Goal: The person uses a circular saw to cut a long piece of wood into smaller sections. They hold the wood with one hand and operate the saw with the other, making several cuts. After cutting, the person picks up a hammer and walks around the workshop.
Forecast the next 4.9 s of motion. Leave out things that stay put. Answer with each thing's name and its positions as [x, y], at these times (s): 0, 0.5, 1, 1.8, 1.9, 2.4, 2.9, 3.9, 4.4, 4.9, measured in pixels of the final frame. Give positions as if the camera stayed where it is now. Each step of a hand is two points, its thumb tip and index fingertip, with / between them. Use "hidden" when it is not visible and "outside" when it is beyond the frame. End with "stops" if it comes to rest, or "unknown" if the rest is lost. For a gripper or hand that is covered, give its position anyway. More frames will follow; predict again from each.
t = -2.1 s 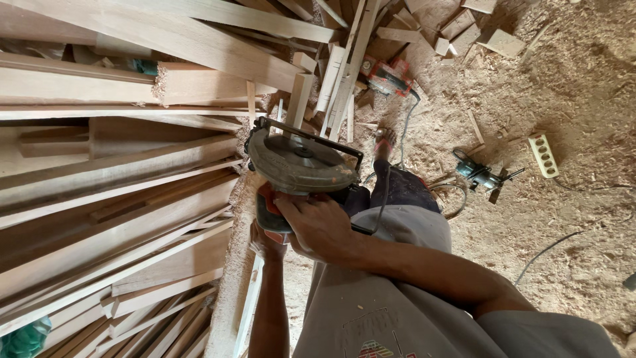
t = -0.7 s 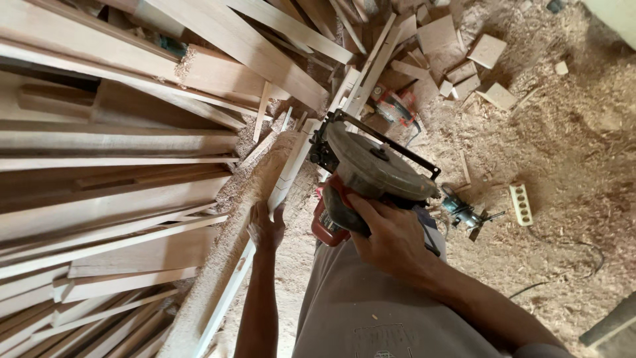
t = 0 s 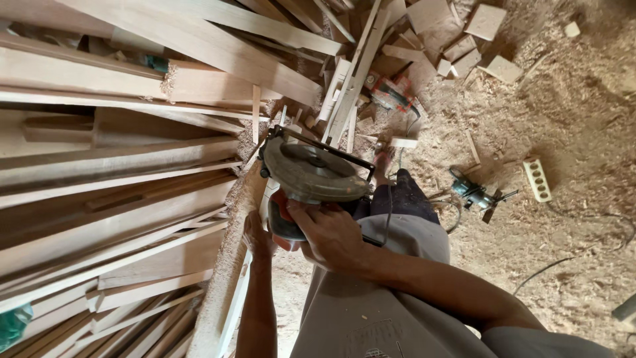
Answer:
red circular saw: [310, 185] [303, 181] [299, 182] [296, 178] [294, 178] [278, 172] [282, 182] [320, 196] [306, 193] [305, 193]
long pale wooden plank: [262, 221] [248, 255] [250, 255] [249, 259] [249, 260] [249, 261] [249, 261] [268, 216] [263, 221] [264, 222]
left hand: [273, 214]/[261, 214] [281, 218]/[263, 205] [283, 215]/[265, 202] [282, 209]/[265, 201] [282, 209]/[265, 201] [283, 210]/[267, 206] [278, 214]/[264, 216] [274, 218]/[263, 215] [272, 222]/[260, 213] [278, 221]/[266, 215]
right hand: [300, 237]/[290, 203] [292, 234]/[283, 203] [288, 231]/[279, 203] [285, 230]/[274, 201] [284, 231]/[273, 202] [263, 220]/[256, 195] [277, 224]/[264, 200] [313, 239]/[303, 211] [295, 241]/[288, 210] [294, 239]/[286, 210]

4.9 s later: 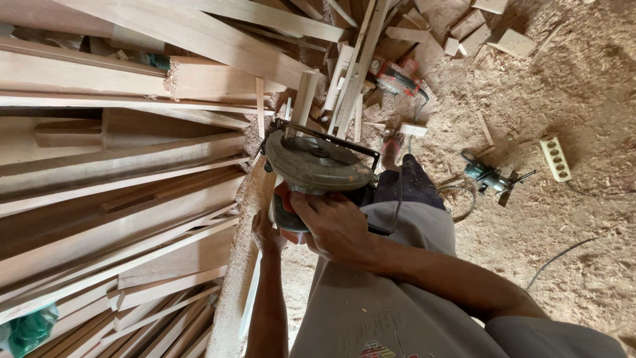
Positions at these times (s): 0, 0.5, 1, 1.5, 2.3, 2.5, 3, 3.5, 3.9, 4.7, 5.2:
red circular saw: [312, 178] [306, 172] [301, 170] [288, 165] [347, 167] [360, 169] [325, 180] [323, 174] [319, 171] [315, 170] [313, 168]
long pale wooden plank: [272, 213] [267, 218] [264, 224] [263, 228] [276, 205] [278, 201] [279, 202] [276, 202] [270, 210] [264, 238] [264, 241]
left hand: [287, 212]/[274, 206] [287, 214]/[273, 205] [286, 210]/[274, 205] [288, 210]/[273, 200] [285, 203]/[271, 199] [288, 197]/[274, 193] [287, 199]/[274, 195] [285, 201]/[275, 195] [288, 200]/[276, 188] stops
right hand: [303, 226]/[293, 197] [303, 222]/[290, 194] [296, 222]/[283, 194] [278, 215]/[271, 189] [342, 211]/[337, 182] [356, 212]/[353, 185] [321, 226]/[309, 197] [315, 227]/[306, 193] [313, 226]/[300, 195] [309, 223]/[296, 193] [308, 222]/[294, 191]

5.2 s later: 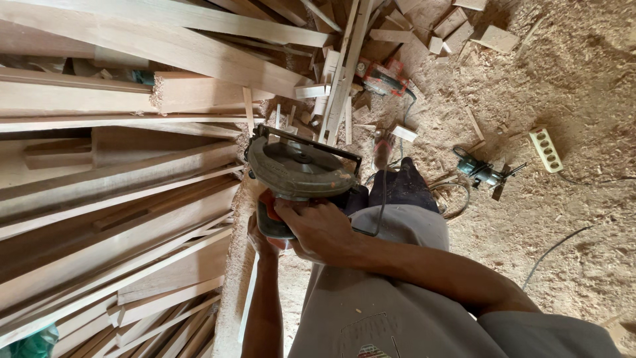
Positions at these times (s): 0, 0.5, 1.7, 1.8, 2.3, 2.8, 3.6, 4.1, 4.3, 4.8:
red circular saw: [296, 182] [290, 179] [403, 160] [434, 155] [450, 148] [433, 135] [393, 163] [309, 214] [306, 204] [305, 199]
long pale wooden plank: [256, 254] [257, 256] [265, 217] [263, 217] [253, 222] [254, 227] [271, 223] [270, 226] [271, 221] [267, 220]
left hand: [283, 213]/[268, 201] [279, 209]/[264, 194] [276, 211]/[257, 209] [276, 212]/[252, 208] [257, 221]/[252, 215] [263, 220]/[252, 217] [280, 225]/[268, 224] [277, 220]/[266, 218] [277, 221]/[265, 218] [281, 223]/[268, 217]
right hand: [294, 235]/[278, 206] [288, 234]/[272, 205] [391, 204]/[385, 175] [410, 197]/[406, 169] [428, 196]/[415, 154] [419, 186]/[400, 144] [401, 196]/[390, 163] [313, 251]/[293, 229] [306, 254]/[291, 225] [302, 249]/[290, 223]

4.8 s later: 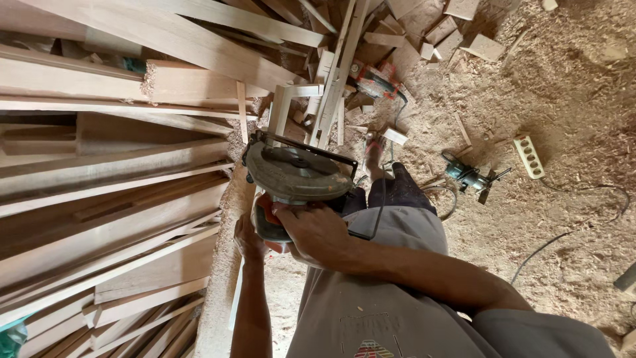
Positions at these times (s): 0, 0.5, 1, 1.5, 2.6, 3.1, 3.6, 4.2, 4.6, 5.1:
red circular saw: [294, 187] [288, 185] [279, 182] [267, 179] [333, 166] [308, 179] [292, 171] [286, 165] [276, 163] [265, 159]
long pale wooden plank: [254, 213] [250, 222] [244, 229] [242, 241] [255, 227] [256, 216] [252, 216] [246, 236] [242, 254] [241, 256]
left hand: [269, 217]/[256, 210] [269, 216]/[257, 206] [271, 217]/[254, 206] [270, 216]/[253, 207] [262, 231]/[249, 230] [265, 211]/[254, 212] [266, 213]/[252, 211] [267, 216]/[254, 213] [270, 217]/[252, 211] [272, 214]/[253, 208]
right hand: [289, 237]/[278, 210] [282, 236]/[269, 210] [275, 233]/[261, 205] [255, 228]/[253, 203] [322, 210]/[318, 180] [308, 222]/[299, 197] [283, 223]/[271, 189] [275, 216]/[264, 187] [264, 218]/[256, 186] [246, 213]/[244, 186]

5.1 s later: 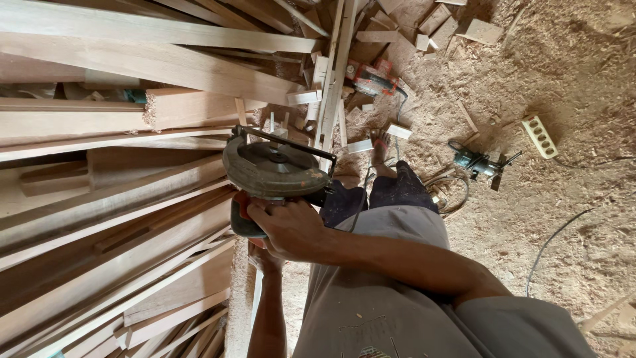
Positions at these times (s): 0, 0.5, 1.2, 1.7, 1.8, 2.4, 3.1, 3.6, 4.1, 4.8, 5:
red circular saw: [271, 181] [258, 187] [419, 159] [396, 160] [393, 157] [376, 179] [362, 234] [368, 223] [308, 213] [295, 214] [293, 216]
long pale wooden plank: [258, 273] [261, 279] [263, 229] [274, 226] [279, 221] [278, 216] [274, 213] [275, 212] [275, 220] stops
left hand: [284, 228]/[265, 224] [283, 227]/[262, 224] [275, 240]/[245, 238] [278, 244]/[262, 244] [280, 247]/[263, 247] [289, 232]/[263, 231] [285, 230]/[260, 222] [288, 224]/[262, 218] stops
right hand: [258, 237]/[253, 210] [250, 248]/[241, 219] [404, 209]/[394, 180] [395, 211]/[376, 185] [394, 210]/[375, 182] [391, 220]/[374, 198] [370, 268]/[363, 248] [386, 244]/[383, 227] [324, 223]/[321, 215] [313, 222]/[305, 219] [310, 224]/[303, 220]

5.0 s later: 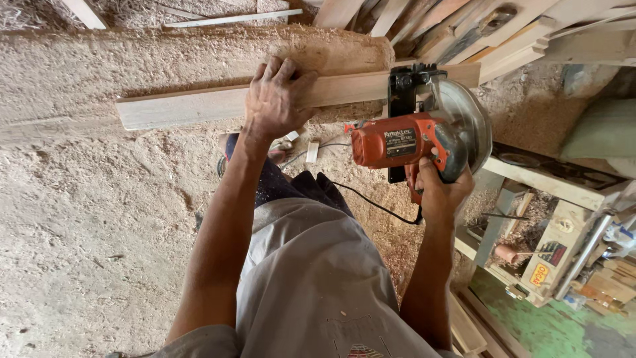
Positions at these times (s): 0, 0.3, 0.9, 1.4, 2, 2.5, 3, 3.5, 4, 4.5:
red circular saw: [421, 134] [422, 135] [420, 130] [421, 120] [423, 110] [418, 147] [408, 137] [403, 135] [402, 132] [401, 118]
right hand: [425, 158]/[431, 149] [426, 159]/[431, 152] [425, 157]/[431, 151] [425, 147]/[433, 137] [426, 135]/[432, 123] [421, 170]/[428, 159] [413, 162]/[420, 155] [407, 160]/[414, 149] [407, 159]/[413, 148] [406, 148]/[412, 137]

